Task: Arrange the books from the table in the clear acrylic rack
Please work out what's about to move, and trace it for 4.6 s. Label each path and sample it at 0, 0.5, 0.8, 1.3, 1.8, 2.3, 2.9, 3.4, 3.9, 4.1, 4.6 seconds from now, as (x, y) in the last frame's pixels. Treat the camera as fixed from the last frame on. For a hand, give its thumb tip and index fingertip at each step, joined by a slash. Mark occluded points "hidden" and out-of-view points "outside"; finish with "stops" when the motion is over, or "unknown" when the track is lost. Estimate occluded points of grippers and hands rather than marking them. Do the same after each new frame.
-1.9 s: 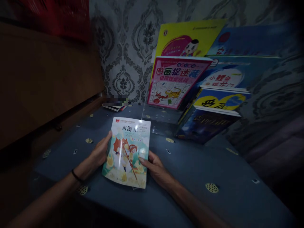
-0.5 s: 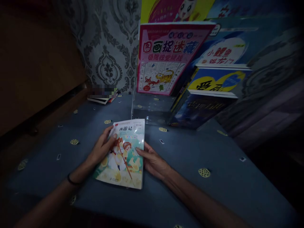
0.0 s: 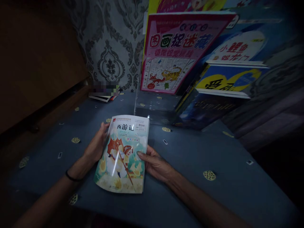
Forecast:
white and teal Journey to the West book: (123, 153) (124, 153) (124, 154) (133, 144) (129, 158) (129, 155) (127, 156) (122, 158) (128, 162) stops
right hand: (137, 154)/(131, 145) (137, 154)/(129, 145) (139, 153)/(131, 146) (149, 142)/(136, 142) (150, 139)/(135, 142) (146, 135)/(133, 137) (145, 148)/(134, 135) (138, 154)/(133, 136) (141, 151)/(135, 134) (142, 151)/(135, 133) (138, 154)/(133, 137)

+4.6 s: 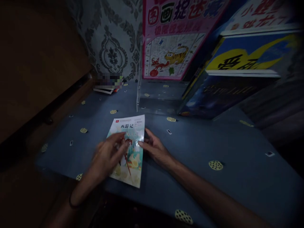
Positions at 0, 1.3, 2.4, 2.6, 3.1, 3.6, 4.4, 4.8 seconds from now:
white and teal Journey to the West book: (127, 149) (111, 143) (120, 142) (121, 142) (121, 141) (117, 140) (102, 137) (103, 137)
left hand: (126, 142)/(126, 133) (117, 120)/(117, 123) (135, 151)/(136, 144) (135, 151)/(136, 145) (129, 152)/(139, 147) (126, 155)/(133, 147) (108, 164)/(107, 151) (106, 163)/(107, 157)
right hand: (138, 142)/(135, 127) (137, 142)/(136, 130) (149, 141)/(141, 136) (149, 141)/(141, 137) (149, 142)/(142, 137) (144, 152)/(139, 153) (127, 121)/(125, 124) (127, 142)/(117, 140)

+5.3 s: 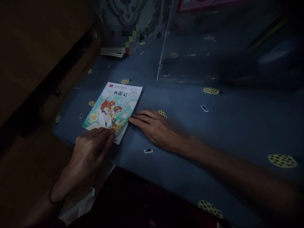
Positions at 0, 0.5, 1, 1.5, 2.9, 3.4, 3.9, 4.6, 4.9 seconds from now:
white and teal Journey to the West book: (114, 110) (113, 109) (113, 112) (112, 110) (135, 126) (136, 126) (136, 124) stops
left hand: (113, 136)/(116, 135) (117, 143)/(119, 138) (102, 106)/(101, 99) (104, 96)/(105, 94) (112, 121)/(125, 115) (152, 110)/(160, 99) (150, 152)/(167, 142) (120, 109)/(129, 101) (120, 105)/(130, 97)
right hand: (139, 125)/(127, 120) (138, 127)/(127, 124) (119, 144)/(115, 141) (124, 128)/(123, 109) (163, 130)/(147, 125) (174, 113)/(162, 101) (171, 114)/(160, 106) (135, 123)/(132, 115) (108, 153)/(102, 143)

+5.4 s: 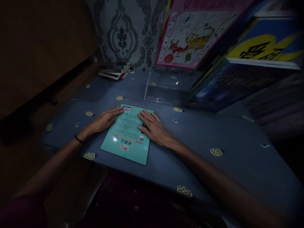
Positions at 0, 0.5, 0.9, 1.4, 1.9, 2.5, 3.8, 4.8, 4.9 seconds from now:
white and teal Journey to the West book: (129, 132) (130, 132) (129, 133) (130, 132) (132, 130) (144, 128) (145, 102) (152, 101) (153, 101)
left hand: (119, 117)/(125, 110) (147, 140)/(148, 123) (137, 147)/(144, 130) (117, 125)/(118, 112) (115, 123)/(128, 117) (130, 104)/(132, 108) (127, 79)/(138, 83) (130, 87)/(136, 90) (130, 89)/(134, 90)
right hand: (137, 126)/(137, 115) (145, 116)/(141, 108) (145, 120)/(140, 112) (142, 141)/(135, 130) (144, 144)/(138, 131) (155, 159)/(143, 127) (166, 80)/(151, 86) (172, 93)/(164, 90) (169, 100)/(163, 95)

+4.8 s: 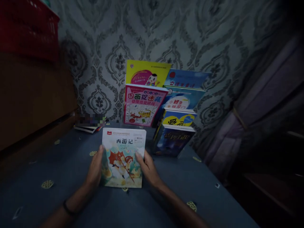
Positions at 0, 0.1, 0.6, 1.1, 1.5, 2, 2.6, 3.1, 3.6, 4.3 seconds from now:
white and teal Journey to the West book: (123, 158) (124, 157) (131, 151) (139, 135) (142, 113) (145, 93) (145, 93) (144, 93) (143, 96) (143, 96)
left hand: (103, 145)/(109, 146) (103, 146)/(107, 145) (116, 135)/(114, 134) (126, 122)/(126, 122) (130, 101)/(129, 105) (129, 86)/(130, 89) (127, 88)/(130, 91) (126, 89)/(127, 95) (126, 93)/(128, 96) (125, 93)/(127, 95)
right hand: (136, 152)/(131, 147) (135, 158)/(131, 152) (143, 147)/(141, 148) (152, 129)/(150, 133) (154, 111)/(152, 112) (156, 97)/(154, 94) (155, 97)/(156, 97) (156, 97)/(156, 97) (155, 100)/(156, 98) (157, 96)/(159, 89)

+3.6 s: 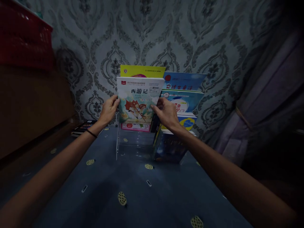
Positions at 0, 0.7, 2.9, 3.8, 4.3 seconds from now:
white and teal Journey to the West book: (138, 101) (138, 102) (139, 111) stops
left hand: (120, 99)/(122, 102) (120, 99)/(122, 100) (123, 107)/(121, 107) (123, 110)/(121, 109) (123, 110)/(121, 109)
right hand: (150, 105)/(152, 102) (152, 101)/(154, 93) (148, 116)/(149, 105) (150, 116)/(150, 105) unknown

